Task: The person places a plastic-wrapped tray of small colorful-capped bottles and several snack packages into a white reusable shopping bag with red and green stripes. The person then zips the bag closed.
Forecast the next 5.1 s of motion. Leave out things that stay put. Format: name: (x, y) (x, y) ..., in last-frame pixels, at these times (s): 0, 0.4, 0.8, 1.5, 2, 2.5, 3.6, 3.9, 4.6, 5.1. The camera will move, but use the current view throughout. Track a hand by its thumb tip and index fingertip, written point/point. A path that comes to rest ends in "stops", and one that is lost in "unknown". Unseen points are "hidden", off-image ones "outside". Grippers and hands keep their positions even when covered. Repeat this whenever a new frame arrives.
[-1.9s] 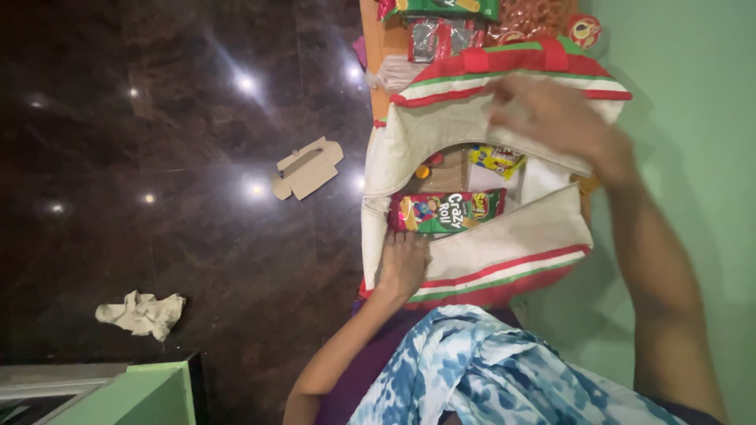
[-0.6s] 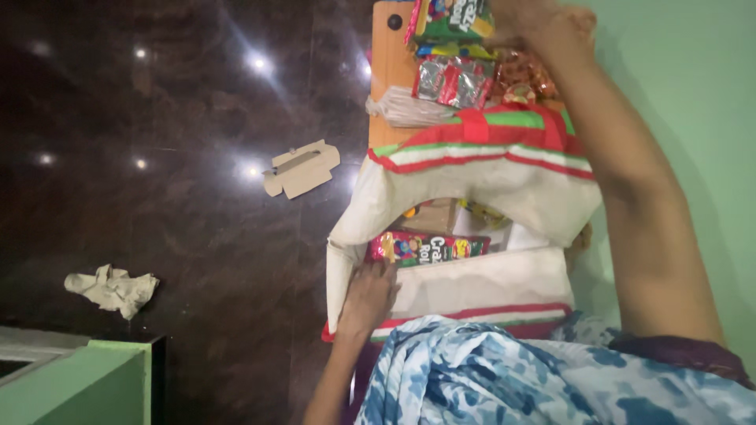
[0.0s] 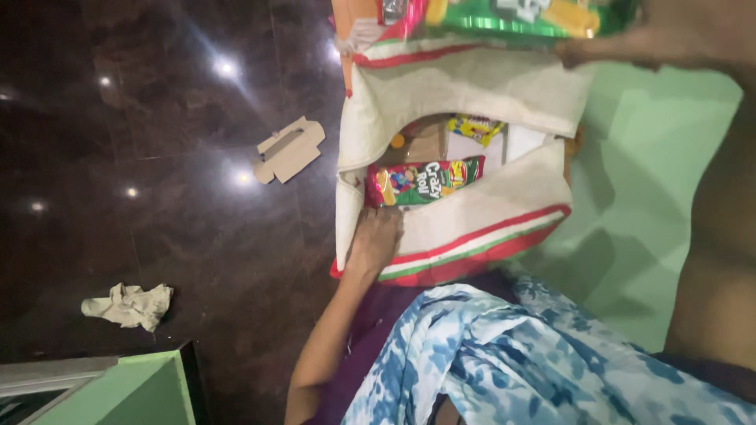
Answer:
white shopping bag with red and green stripes: (455, 159) (454, 168) (450, 177) (450, 179) (451, 177) (450, 177) (449, 173) (448, 168) (446, 158) (446, 158)
green and red Crazy Roll packet: (520, 14) (476, 155) (414, 180) (413, 182) (415, 182) (416, 182) (400, 175) (395, 182) stops
left hand: (401, 231)/(397, 219) (414, 253)/(422, 239) (422, 286)/(438, 260) (413, 281)/(390, 253) (392, 291)/(399, 254) (383, 273)/(410, 251) (366, 269)/(401, 248) stops
right hand: (562, 64)/(600, 33) (507, 191)/(503, 131) (446, 203)/(434, 152) (446, 211)/(429, 161) (442, 214)/(425, 157) (464, 212)/(472, 170) (414, 194)/(418, 143) (410, 204)/(388, 163) (415, 212)/(384, 167) (416, 212)/(381, 167)

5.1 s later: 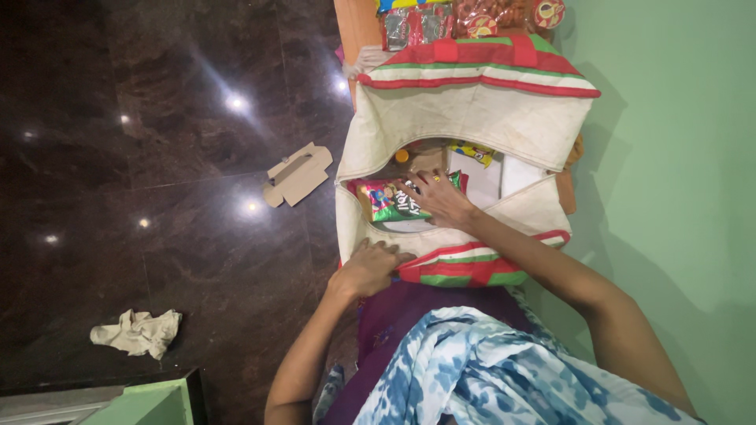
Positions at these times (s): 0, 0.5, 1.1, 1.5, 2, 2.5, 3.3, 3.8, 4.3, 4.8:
white shopping bag with red and green stripes: (461, 169) (459, 171) (464, 166) (465, 157) (456, 155) (453, 154) (452, 155) (466, 160) stops
green and red Crazy Roll packet: (408, 198) (410, 199) (426, 188) stops
yellow and blue snack packet: (411, 4) (411, 4) (411, 4) (411, 4) outside outside outside outside (530, 27) (471, 201)
left hand: (384, 277)/(414, 255) (388, 269)/(420, 251) (397, 273)/(422, 243) (409, 266)/(431, 245) (424, 258)/(434, 242) (415, 260)/(427, 235) (421, 261)/(431, 241) (403, 268)/(433, 244) (402, 276)/(427, 252) (418, 238)/(419, 226)
right hand: (430, 223)/(397, 178) (440, 197)/(441, 171) (474, 134)/(469, 118) outside outside outside outside unknown

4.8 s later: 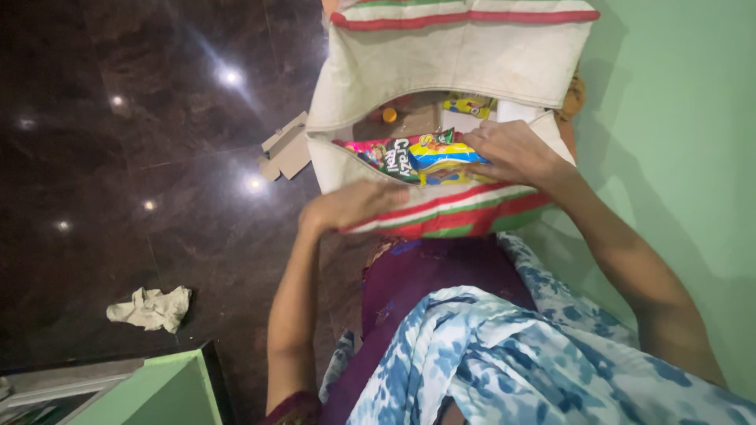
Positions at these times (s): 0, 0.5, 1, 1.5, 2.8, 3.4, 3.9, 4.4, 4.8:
white shopping bag with red and green stripes: (449, 118) (464, 93) (467, 89) (470, 94) hidden (462, 119) (461, 125) stops
yellow and blue snack packet: (449, 157) (465, 127) (460, 62) (440, 53) (464, 84) stops
yellow and blue snack packet: (469, 106) (469, 106) hidden hidden (472, 114) (468, 69) (479, 76) (487, 67) (493, 77)
left hand: (400, 201)/(402, 187) (394, 67)/outside (398, 76)/(443, 8) (408, 81)/(453, 14) unknown
right hand: (466, 167)/(466, 139) (472, 138)/(488, 107) (460, 70)/(461, 62) (473, 47)/(459, 48) (471, 104)/(469, 105) (454, 61)/(460, 61) (470, 68)/(467, 84) (485, 67)/(484, 71) (484, 82)/(490, 80)

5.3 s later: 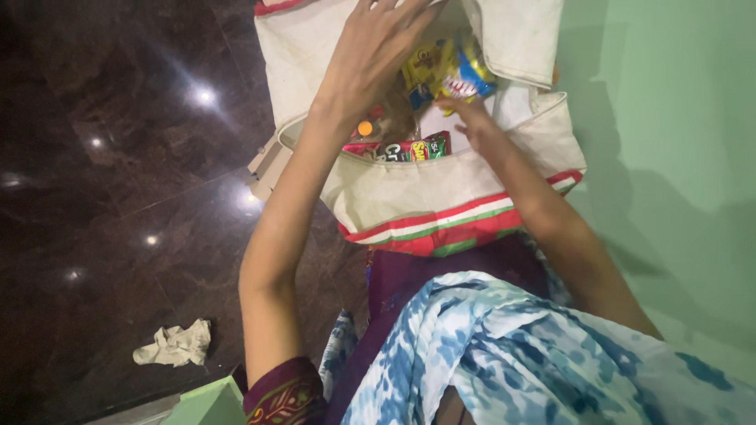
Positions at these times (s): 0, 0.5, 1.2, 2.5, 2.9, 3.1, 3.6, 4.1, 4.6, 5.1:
yellow and blue snack packet: (464, 73) (459, 66) (453, 60) (452, 70) (437, 59) (431, 63) (438, 74) (437, 80) (436, 88) (436, 88)
left hand: (406, 43)/(432, 3) (412, 49)/(431, 18) (401, 43)/(425, 13) (391, 46)/(413, 11) (392, 50)/(415, 13) (395, 48)/(418, 17) (409, 73)/(421, 51) (372, 123)/(382, 101) (357, 125)/(366, 83) (361, 123)/(371, 84)
right hand: (441, 104)/(448, 93) (454, 84)/(456, 82) (458, 65)/(464, 69) (483, 60)/(495, 51) (468, 67)/(480, 51) (443, 88)/(451, 59) (448, 69)/(464, 39) (424, 103)/(428, 84) (423, 116)/(429, 113) (414, 105)/(418, 100)

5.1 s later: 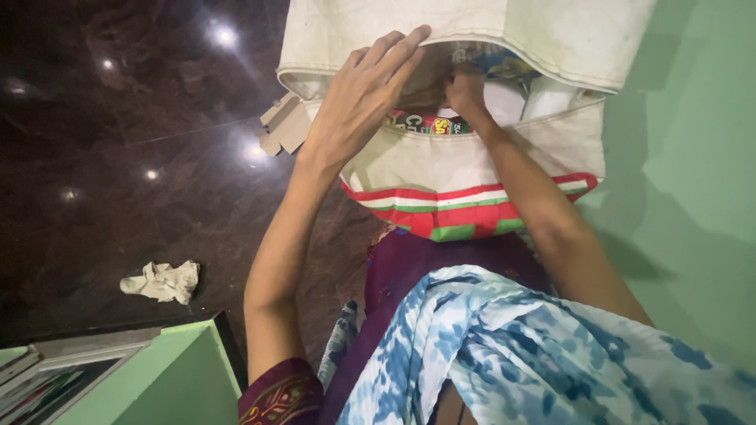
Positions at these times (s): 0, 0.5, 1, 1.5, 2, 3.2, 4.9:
white shopping bag with red and green stripes: (455, 100) (448, 101) (451, 96) (459, 97) (457, 102) (457, 134) (438, 55)
yellow and blue snack packet: (490, 59) (490, 59) (466, 48) (477, 50) (476, 68) stops
left hand: (394, 85)/(414, 43) (390, 90)/(415, 44) (395, 73)/(426, 21) (425, 47)/(448, 3) (412, 95)/(438, 65) (375, 225)/(390, 207) (388, 191)/(398, 148)
right hand: (445, 76)/(450, 71) (433, 76)/(442, 64) (474, 50)/(487, 17) (499, 47)/(510, 37) (503, 83)/(508, 75) (504, 238)/(504, 220) outside

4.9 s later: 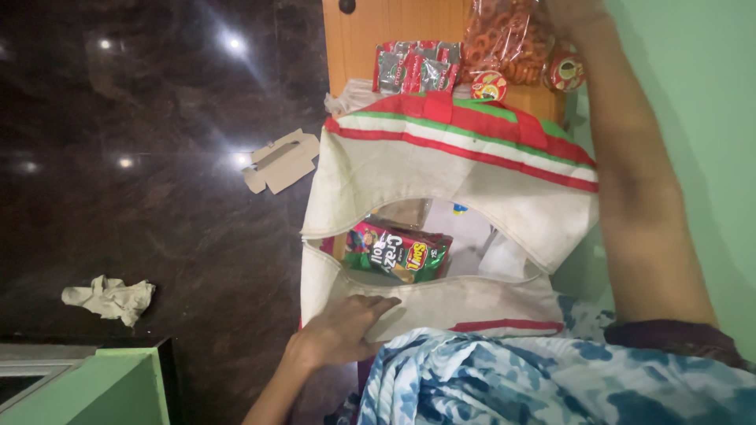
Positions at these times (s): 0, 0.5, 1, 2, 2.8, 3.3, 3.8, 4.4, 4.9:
white shopping bag with red and green stripes: (443, 218) (461, 234) (482, 283) (440, 273) (436, 251) (424, 246) (427, 246) (426, 259) (437, 279)
clear bag of orange ring snacks: (510, 35) (515, 125) outside (458, 340) (487, 270) (485, 270) (456, 269) (459, 293) (466, 368)
left hand: (379, 350)/(394, 298) (405, 343)/(404, 297) (431, 294)/(440, 238) (413, 322)/(416, 281) (438, 295)/(448, 288) (423, 260)/(421, 242) (417, 262)/(427, 240) (451, 273)/(465, 241) (434, 228)/(435, 215)

